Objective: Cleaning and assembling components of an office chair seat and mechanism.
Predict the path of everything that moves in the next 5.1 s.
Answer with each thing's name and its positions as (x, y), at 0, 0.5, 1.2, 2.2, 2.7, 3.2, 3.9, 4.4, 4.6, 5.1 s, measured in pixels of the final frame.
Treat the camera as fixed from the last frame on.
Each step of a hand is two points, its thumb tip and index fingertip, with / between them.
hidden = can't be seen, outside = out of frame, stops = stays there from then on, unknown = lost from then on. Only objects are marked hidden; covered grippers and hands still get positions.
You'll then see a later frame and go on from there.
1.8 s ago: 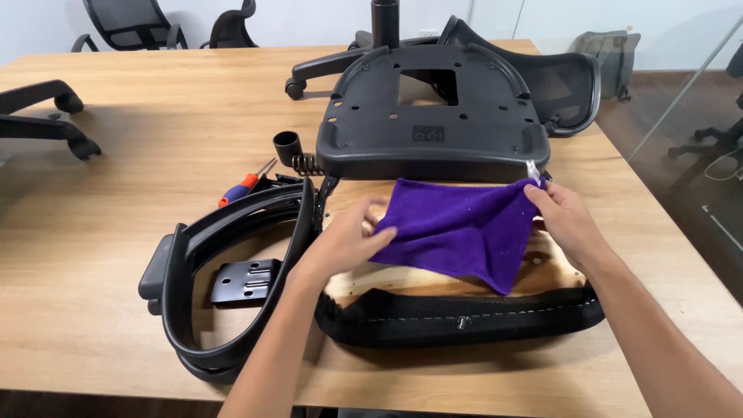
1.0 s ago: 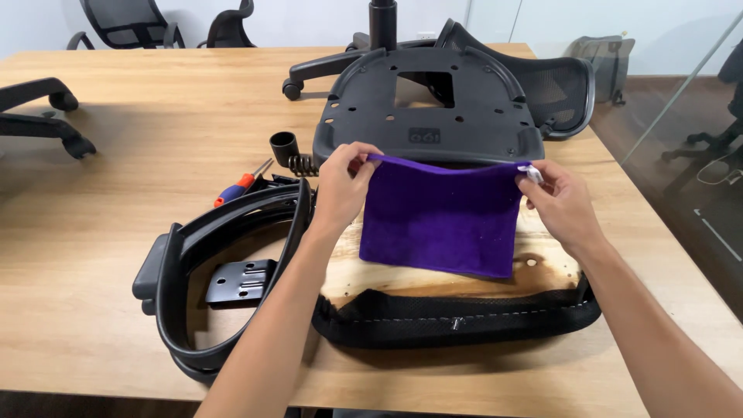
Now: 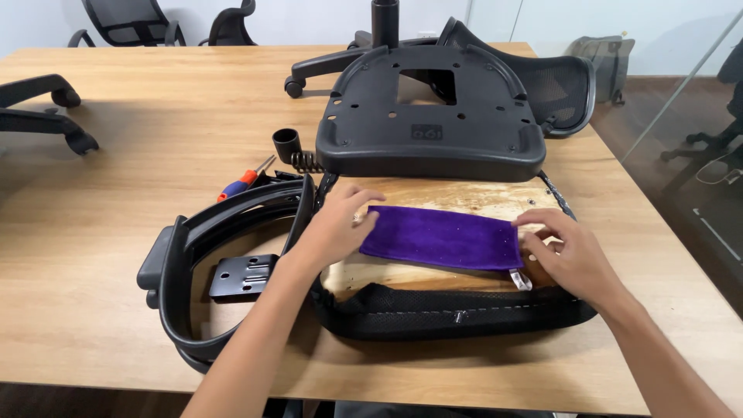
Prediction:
purple cleaning cloth: (441, 238) (444, 231) (436, 218) (456, 208) stops
black loop armrest: (236, 265) (236, 265) (236, 265) (236, 265) (236, 265) (236, 265) (227, 290) stops
black loop armrest: (234, 286) (234, 286) (234, 286) (234, 286) (234, 286) (234, 286) (229, 306) (226, 296) stops
left hand: (376, 217)/(381, 199) (389, 197)/(381, 198) (435, 193)/(431, 173) (400, 197)/(398, 189) (319, 208)/(304, 181) (294, 252)/(291, 197) (297, 205)/(286, 198) (273, 188)/(262, 184) (251, 196)/(249, 192) (257, 205)/(255, 201)
right hand: (527, 235)/(516, 226) (510, 214)/(514, 216) (448, 189)/(435, 183) (478, 197)/(494, 174) (357, 217)/(359, 210) (313, 230)/(314, 224) (309, 206)/(305, 198) (280, 182)/(282, 175) (283, 185)/(284, 173) (288, 184)/(295, 182)

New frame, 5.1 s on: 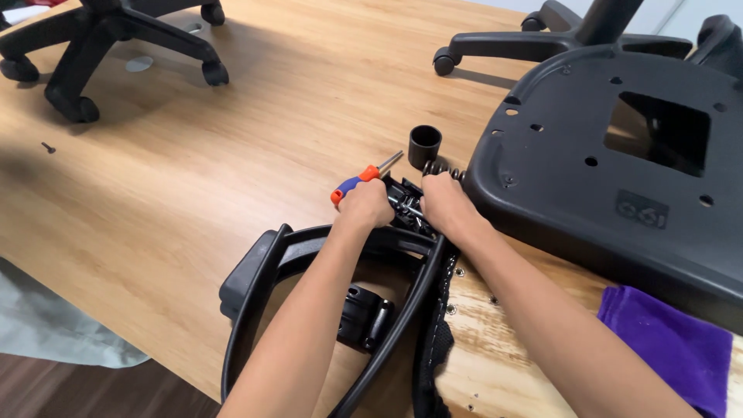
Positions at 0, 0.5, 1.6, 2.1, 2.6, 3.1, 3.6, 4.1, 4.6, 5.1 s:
purple cleaning cloth: (673, 343) (673, 343) (673, 343) (673, 343) (673, 343) (673, 343) (673, 343) (673, 343) (667, 327) outside
black plastic mechanism cover: (404, 201) (399, 189) (392, 167) (387, 160) (385, 152) (368, 143) (359, 146) (434, 145) (642, 232) (741, 336)
long silver metal pin: (409, 209) (410, 206) hidden hidden (393, 194) (391, 198) (390, 208) (431, 217) stops
bunch of small black screws: (407, 214) (409, 216) (407, 215) (401, 216) (401, 217) (398, 212) (398, 212) (434, 201) stops
left hand: (380, 213)/(377, 204) (385, 192)/(364, 168) (386, 179)/(366, 143) (383, 176)/(356, 140) (379, 170)/(356, 133) (364, 161)/(337, 127) (354, 156)/(315, 129) (423, 137)/(382, 112) (637, 202)/(606, 153) (722, 303)/(719, 245)
right hand: (424, 199)/(432, 197) (419, 194)/(429, 189) (422, 210)/(398, 183) (411, 215)/(397, 199) (416, 222)/(400, 212) (418, 221)/(404, 217) (423, 218)/(406, 212) (484, 192)/(470, 175) (695, 321)/(696, 283) outside

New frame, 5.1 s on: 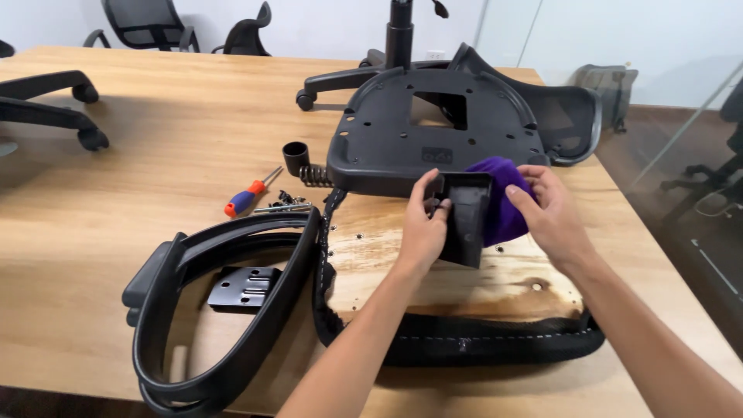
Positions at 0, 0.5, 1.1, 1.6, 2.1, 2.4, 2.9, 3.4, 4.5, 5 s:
purple cleaning cloth: (504, 200) (485, 222) (458, 231) (420, 229) (407, 221) (397, 235) (382, 199) (397, 205) (444, 227) (430, 253)
black plastic mechanism cover: (463, 217) (451, 212) (432, 246) (390, 217) (381, 222) (375, 208) (374, 232) (375, 226) (416, 210) (416, 206)
left hand: (449, 201)/(439, 170) (447, 197)/(459, 187) (440, 211)/(437, 181) (385, 211)/(386, 190) (368, 212)/(368, 198) (357, 203)/(357, 190) (354, 205)/(353, 193) (354, 203)/(358, 192) (408, 190)/(408, 167) (390, 192)/(419, 202)
right hand: (511, 188)/(512, 172) (480, 218)/(485, 194) (450, 225)/(442, 206) (407, 214)/(401, 202) (391, 213)/(385, 202) (404, 276)/(376, 273) (373, 219)/(368, 207) (382, 191)/(383, 179) (439, 199)/(432, 191) (422, 244)/(423, 237)

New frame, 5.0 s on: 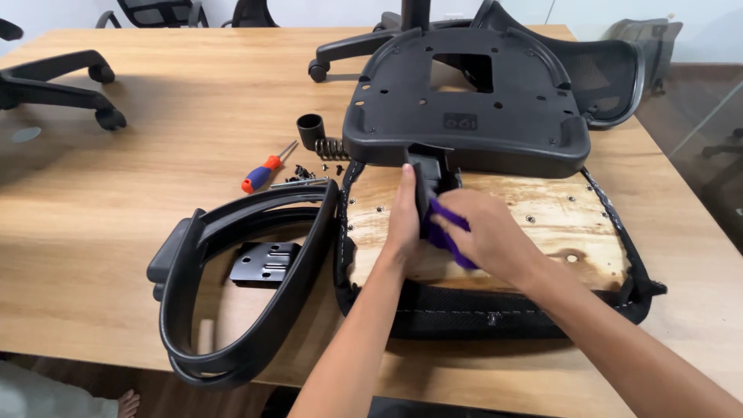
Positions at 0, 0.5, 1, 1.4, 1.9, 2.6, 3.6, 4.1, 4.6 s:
purple cleaning cloth: (447, 232) (439, 194) (450, 207) (458, 255) (434, 181) (427, 194) (421, 236) (490, 150) (447, 205)
black plastic mechanism cover: (432, 183) (419, 192) (416, 186) (416, 184) (409, 189) (408, 202) (391, 188) (427, 203) (399, 194)
left hand: (404, 169)/(436, 179) (404, 173)/(432, 163) (401, 174)/(426, 161) (391, 171)/(401, 146) (391, 173)/(398, 142) (393, 178)/(402, 149) (374, 175)/(385, 159) (401, 176)/(414, 146) (378, 175)/(394, 148)
right hand: (438, 222)/(439, 216) (433, 185)/(425, 167) (438, 182)/(435, 169) (452, 243)/(448, 232) (436, 202)/(423, 182) (435, 187)/(426, 159) (455, 267)/(415, 238) (510, 155)/(502, 132) (452, 253)/(442, 234)

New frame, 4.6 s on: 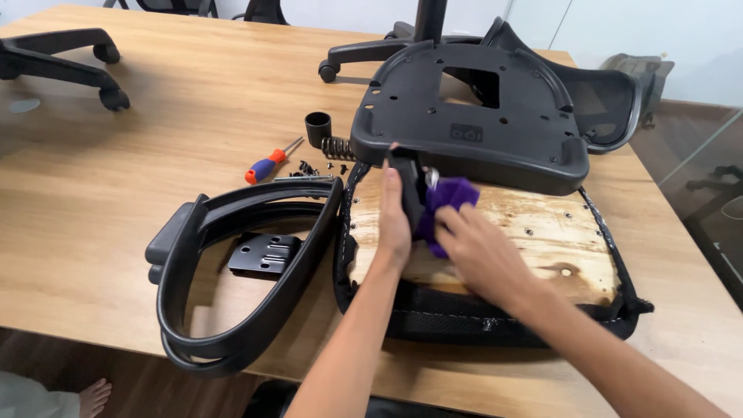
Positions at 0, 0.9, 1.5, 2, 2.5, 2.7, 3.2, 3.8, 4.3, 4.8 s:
purple cleaning cloth: (449, 207) (456, 236) (536, 224) stops
black plastic mechanism cover: (409, 188) (405, 189) (442, 191) (561, 163) (679, 227) (680, 257) (658, 265) (651, 267) stops
left hand: (387, 170)/(404, 145) (368, 171)/(406, 159) (404, 170)/(442, 164) (551, 151)/(537, 130) (671, 241)/(667, 198) (654, 264)/(661, 229) (653, 269)/(635, 252) (590, 194)/(582, 189) (357, 144)/(358, 142) (300, 167)/(295, 167)
right hand: (452, 253)/(444, 233) (471, 261)/(449, 238) (471, 204)/(476, 173) (586, 164)/(596, 171) (715, 227)/(725, 225) (718, 253)/(726, 254) (684, 261)/(698, 264) (602, 173)/(594, 170) (382, 158)/(381, 152) (318, 162)/(314, 159)

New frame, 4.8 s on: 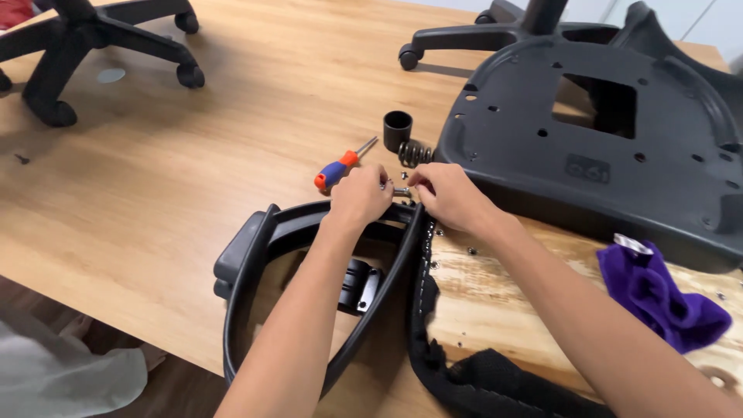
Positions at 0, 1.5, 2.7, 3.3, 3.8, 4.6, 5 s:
purple cleaning cloth: (659, 296) (659, 296) (686, 310) (672, 311) (668, 321) (664, 325) (658, 326)
small metal fastener: (405, 176) (389, 163) (670, 293) (677, 300) (682, 306) hidden hidden
left hand: (390, 183)/(383, 180) (386, 168)/(391, 158) (663, 278)/(659, 278) (673, 285)/(665, 286) (674, 306)/(672, 299) (642, 288)/(654, 286) (650, 279)/(652, 283)
right hand: (418, 186)/(412, 180) (394, 165)/(397, 159) (701, 302)/(699, 275) (682, 286)/(674, 288) (687, 282)/(657, 292) (684, 295)/(666, 279) (677, 295)/(669, 281)

